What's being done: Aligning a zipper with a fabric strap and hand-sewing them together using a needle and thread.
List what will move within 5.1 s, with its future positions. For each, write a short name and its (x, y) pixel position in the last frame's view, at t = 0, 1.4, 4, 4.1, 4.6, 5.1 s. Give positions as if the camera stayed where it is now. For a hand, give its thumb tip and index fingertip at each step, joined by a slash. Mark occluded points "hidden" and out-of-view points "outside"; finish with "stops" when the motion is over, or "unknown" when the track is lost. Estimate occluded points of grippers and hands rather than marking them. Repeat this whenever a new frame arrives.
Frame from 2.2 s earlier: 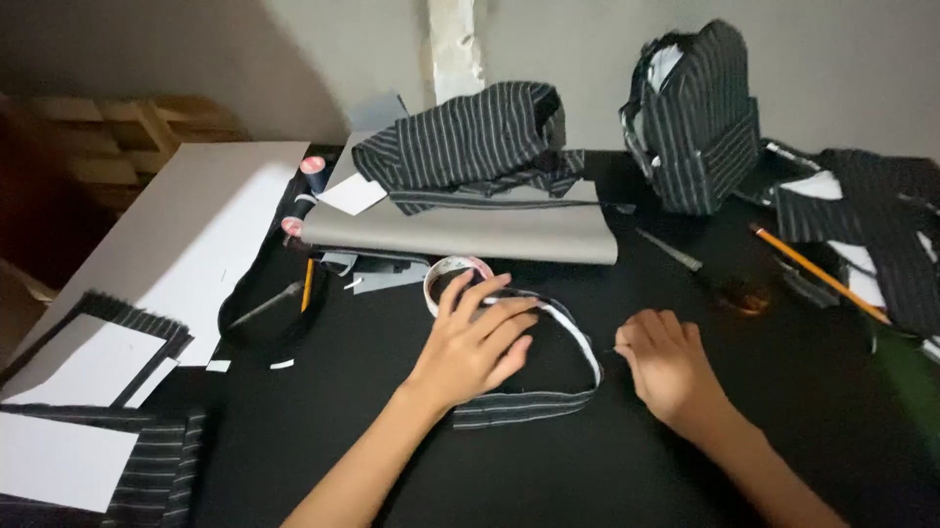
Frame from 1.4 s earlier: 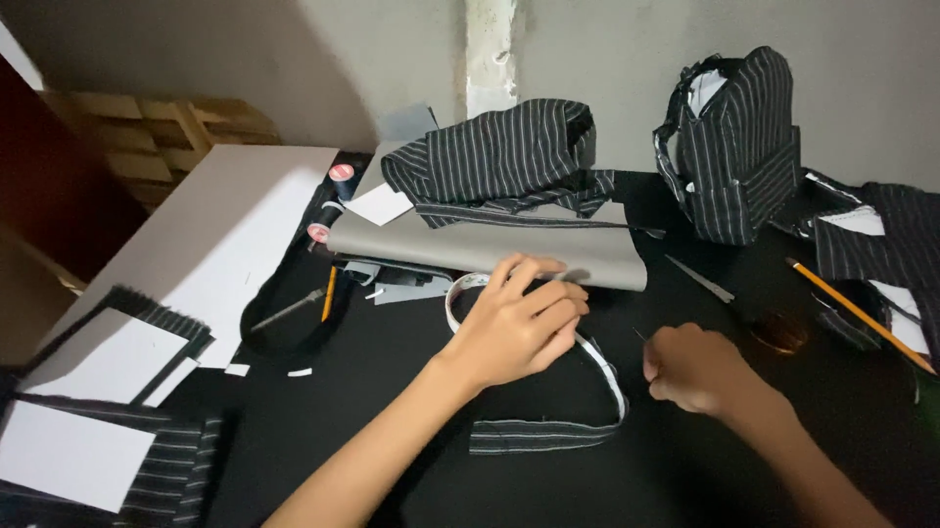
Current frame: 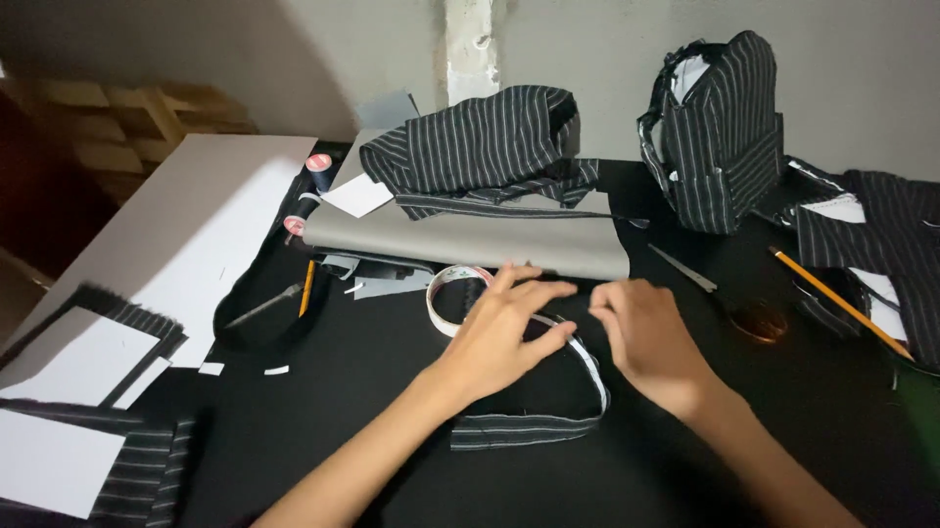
pinstriped fabric strap with white strip: (598, 384) (598, 384) (420, 287) (427, 300) (528, 403) (502, 391)
sewing needle with thread: hidden (581, 300) hidden hidden (627, 325) hidden
left hand: (565, 328)/(568, 298) (575, 313)/(573, 286) (529, 345)/(523, 337) (546, 325)/(539, 339) (589, 344)/(593, 371) (577, 326)/(587, 312)
right hand: (599, 304)/(601, 320) (582, 319)/(576, 319) unknown

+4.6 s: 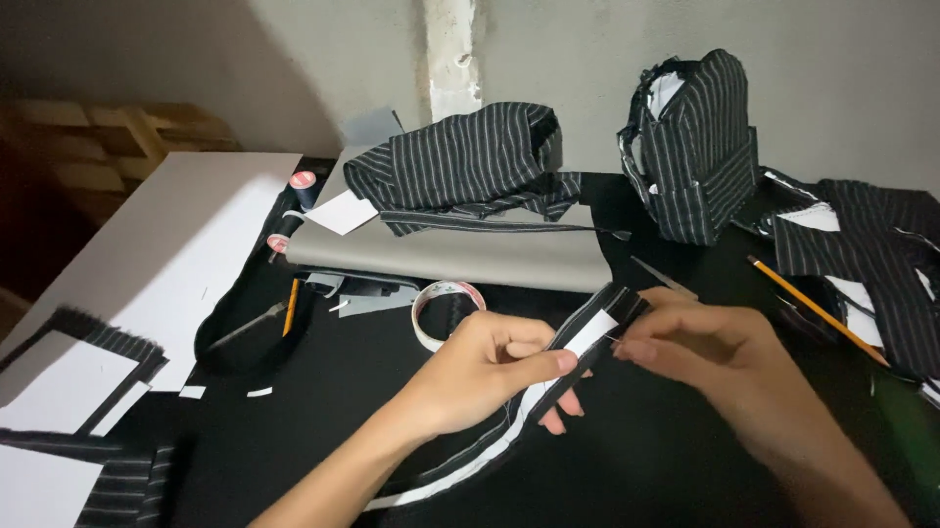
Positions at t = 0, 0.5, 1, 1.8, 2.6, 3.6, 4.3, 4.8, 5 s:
pinstriped fabric strap with white strip: (517, 418) (491, 405) (506, 418) (532, 393) (505, 431) (502, 425) (379, 434) (575, 322) (478, 433)
sewing needle with thread: (613, 339) hidden hidden hidden (600, 311) (577, 328) (620, 296) (616, 329) (615, 343)
left hand: (574, 359)/(578, 386) (561, 342)/(571, 327) (555, 324)/(592, 351) (573, 342)/(579, 356) (578, 361)/(590, 364) (582, 362)/(578, 360) (555, 330)/(558, 330) (564, 339)/(568, 335) (577, 355)/(578, 355)
right hand: (631, 348)/(612, 353) (615, 335)/(598, 338) (607, 345)/(592, 330) (616, 340)/(599, 328) (622, 334)/(610, 317) (604, 354)/(589, 336) (643, 326)/(627, 303) (636, 347)/(622, 306) (633, 359)/(625, 344)

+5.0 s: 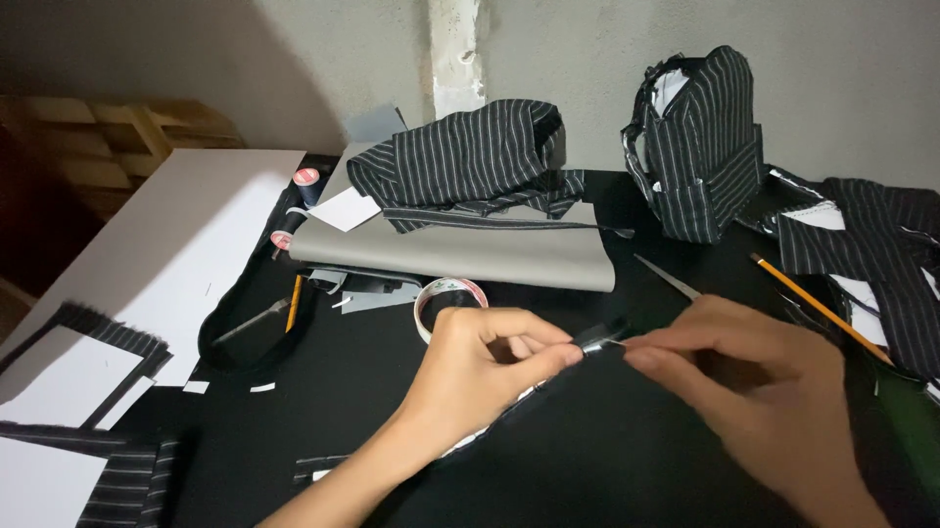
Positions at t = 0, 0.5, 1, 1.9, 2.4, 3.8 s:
pinstriped fabric strap with white strip: (477, 433) (525, 379) (517, 372) (366, 367) (346, 388) (508, 383)
sewing needle with thread: (615, 343) (588, 367) (595, 404) (610, 481) (624, 453) (601, 393)
left hand: (577, 355)/(578, 355) (587, 391)/(588, 386) (579, 371)/(586, 363) (548, 450)/(573, 449) (586, 436)/(588, 402) (578, 391)/(588, 387)
right hand: (633, 359)/(626, 344) (607, 379)/(587, 375) (624, 396)/(601, 370) outside/(669, 461) (663, 444)/(654, 443) (630, 403)/(610, 398)

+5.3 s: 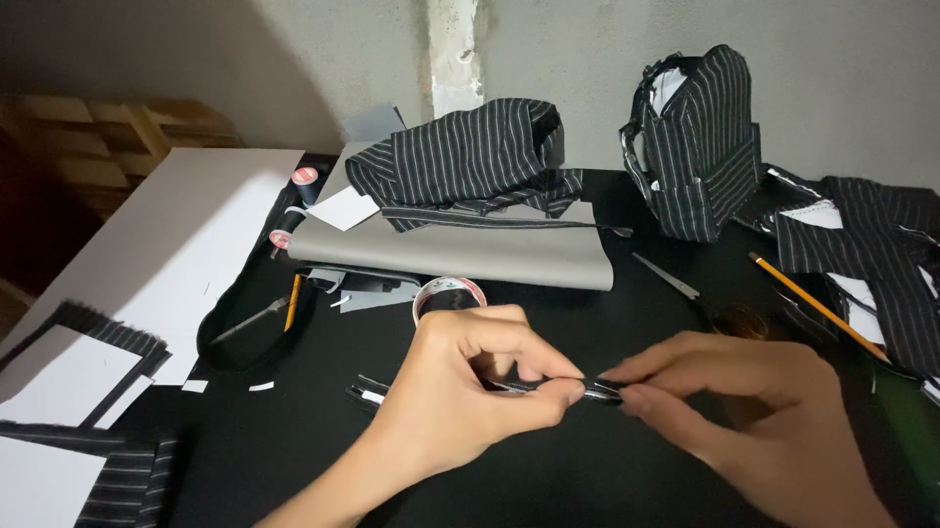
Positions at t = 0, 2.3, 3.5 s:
pinstriped fabric strap with white strip: (511, 386) (396, 418) (423, 385)
left hand: (580, 390)/(584, 382) (554, 486)/outside (589, 493)/(559, 522)
right hand: (629, 397)/(613, 403) outside/(663, 475) outside/(647, 472)

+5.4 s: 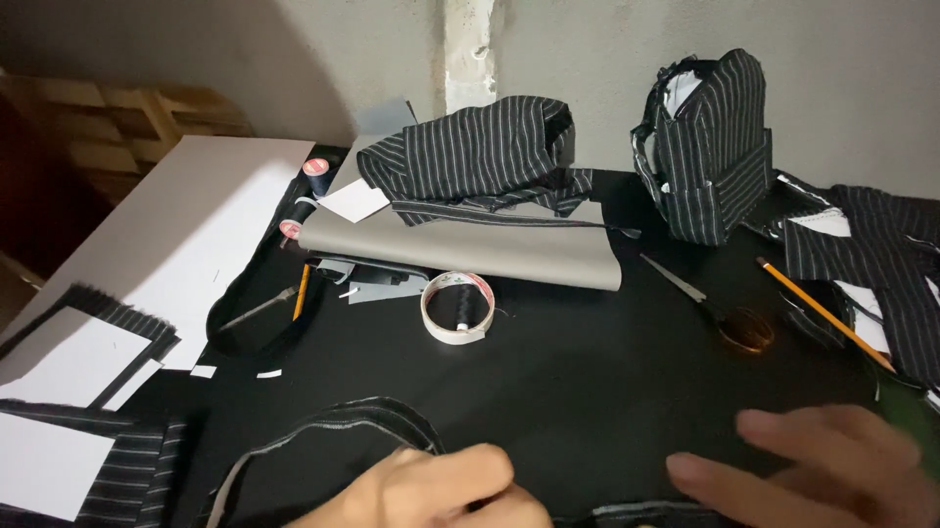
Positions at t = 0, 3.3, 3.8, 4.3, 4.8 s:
pinstriped fabric strap with white strip: (397, 415) (496, 346) (512, 377) (513, 376) (521, 383)
left hand: (485, 487)/outside (562, 343)/(563, 344) (584, 363)/(587, 362) stops
right hand: (712, 527)/(689, 466) (929, 260)/(875, 218) (644, 392)/(633, 399) (641, 387)/(635, 417) (652, 398)/(647, 419)

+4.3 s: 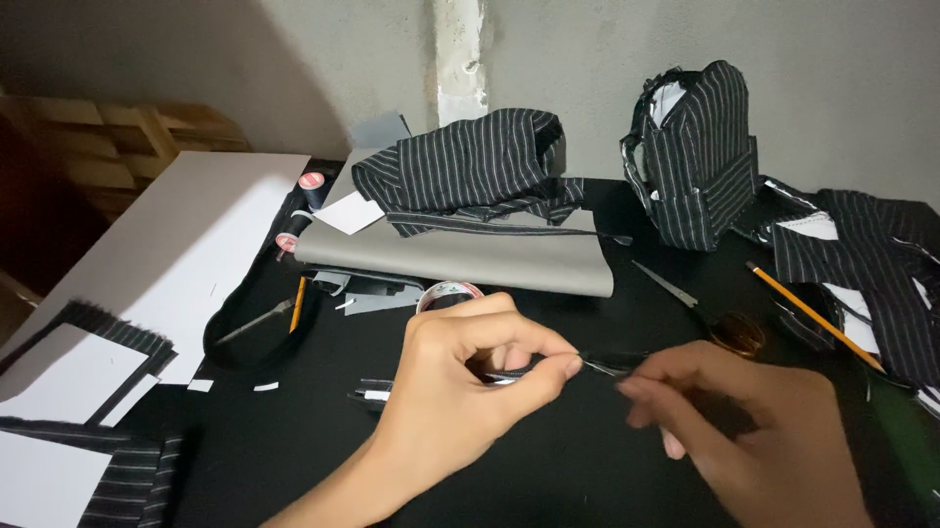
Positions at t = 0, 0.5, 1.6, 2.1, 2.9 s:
pinstriped fabric strap with white strip: (502, 375) (510, 382) (368, 376) (359, 385) (309, 422)
sewing needle with thread: (605, 371) (622, 374) hidden hidden (755, 247)
left hand: (574, 361)/(576, 355) (577, 363)/(580, 362) (502, 298)/(510, 310) (508, 339)/(513, 349) (516, 353)/(512, 361)
right hand: (629, 385)/(624, 415) (639, 395)/(635, 416) outside/(719, 515) (704, 328)/(678, 358) (757, 274)/(717, 279)

